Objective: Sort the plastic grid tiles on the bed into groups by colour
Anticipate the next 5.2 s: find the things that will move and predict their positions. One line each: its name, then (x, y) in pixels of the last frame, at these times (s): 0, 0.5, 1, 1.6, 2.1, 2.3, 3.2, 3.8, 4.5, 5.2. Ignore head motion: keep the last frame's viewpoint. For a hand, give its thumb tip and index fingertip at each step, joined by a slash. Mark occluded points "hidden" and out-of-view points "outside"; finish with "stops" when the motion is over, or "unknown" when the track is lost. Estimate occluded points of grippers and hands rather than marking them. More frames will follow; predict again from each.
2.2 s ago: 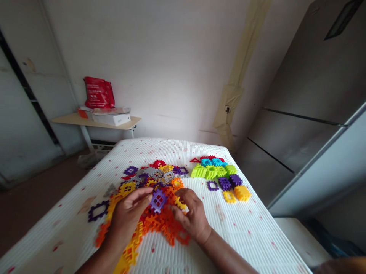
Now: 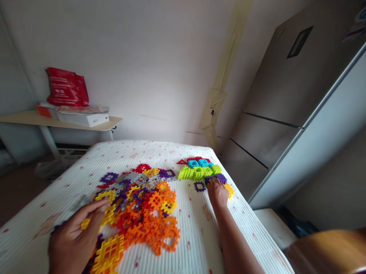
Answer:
purple square frame tile: hidden hidden hidden hidden hidden hidden (170, 191) (199, 184) stops
left hand: (103, 207)/(104, 203) (116, 210)/(122, 205) (116, 210)/(124, 203) (129, 215)/(140, 200) (132, 217)/(139, 212) (133, 217)/(137, 217) stops
right hand: (211, 183)/(210, 186) (192, 190)/(189, 191) (160, 211)/(158, 201) (163, 209)/(156, 205) (154, 229)/(154, 235) (166, 208)/(160, 211) (172, 200)/(173, 200) (202, 189)/(200, 191) stops

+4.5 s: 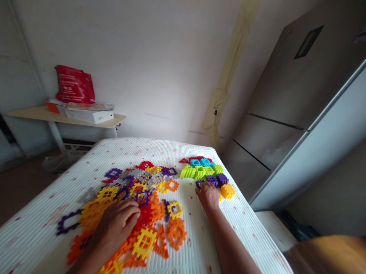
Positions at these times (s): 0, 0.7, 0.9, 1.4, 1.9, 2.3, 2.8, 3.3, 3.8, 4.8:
purple triangle tile: (166, 209) (166, 209) (166, 209) (166, 206) (166, 209) (166, 209) (161, 206) (183, 189) (186, 186) (186, 183)
right hand: (200, 188)/(201, 190) (202, 188)/(201, 190) (195, 187)/(195, 187) (165, 215)/(170, 206) (165, 216)/(169, 207) (166, 213)/(168, 206) (163, 212)/(160, 206) (188, 191)/(182, 187) (182, 200)/(181, 193) (184, 193)/(183, 191)

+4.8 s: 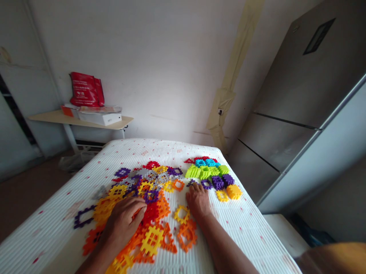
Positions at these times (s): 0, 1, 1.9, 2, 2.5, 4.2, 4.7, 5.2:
purple square tile: hidden hidden (132, 197) (132, 197) (155, 191) (211, 180) hidden hidden
left hand: (144, 208)/(146, 208) (86, 194)/(87, 195) (86, 197)/(86, 197) (87, 197)/(88, 197) (88, 197)/(88, 196) (89, 198)/(87, 198) (89, 192)/(92, 189) unknown

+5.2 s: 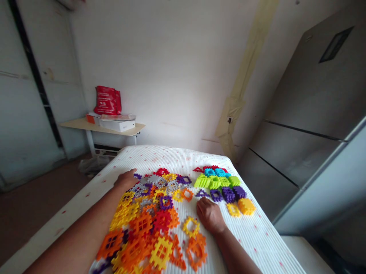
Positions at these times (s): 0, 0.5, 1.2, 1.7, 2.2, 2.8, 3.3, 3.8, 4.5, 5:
purple grid tile: (133, 177) (131, 175) (168, 205) (174, 205) (237, 190) stops
purple lattice tile: (185, 180) (185, 180) (185, 180) (185, 180) (185, 180) (185, 180) (185, 180) (185, 180) (181, 182) (178, 184)
right hand: (200, 206)/(200, 212) (200, 205)/(200, 210) (169, 222)/(173, 203) (178, 216)/(181, 201) (231, 194)/(232, 195) (231, 194)/(229, 196) (219, 193)/(216, 196) (200, 205)/(200, 211) stops

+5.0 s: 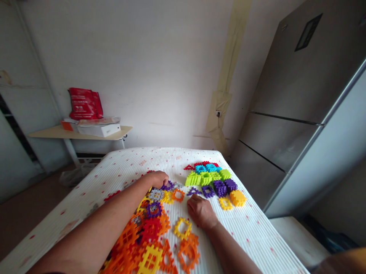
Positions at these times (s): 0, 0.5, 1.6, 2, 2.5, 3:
purple lattice tile: (168, 186) (167, 187) (129, 218) (136, 226) stops
purple square frame tile: (154, 210) (154, 210) (126, 226) (123, 240) stops
left hand: (166, 187)/(166, 184) (166, 191)/(165, 188) (115, 230)/(130, 224) (105, 252)/(132, 223) (77, 229)/(81, 218) (80, 227)/(86, 217)
right hand: (192, 204)/(191, 211) (191, 204)/(191, 211) (191, 205)/(190, 211) (190, 205)/(190, 211) (158, 191)/(152, 189) (155, 194)/(149, 189)

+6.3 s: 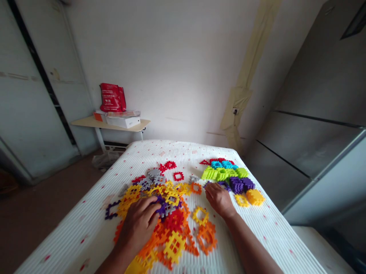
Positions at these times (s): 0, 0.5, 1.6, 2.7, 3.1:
purple square frame tile: (157, 207) (160, 201) (165, 207) (224, 184) (223, 183)
left hand: (154, 210)/(160, 207) (155, 210)/(160, 208) (161, 212)/(157, 204) (154, 204)/(150, 195) (154, 204)/(150, 195)
right hand: (208, 190)/(206, 195) (188, 202)/(186, 195) (165, 227)/(171, 203) (226, 187)/(226, 190) (225, 187)/(226, 189)

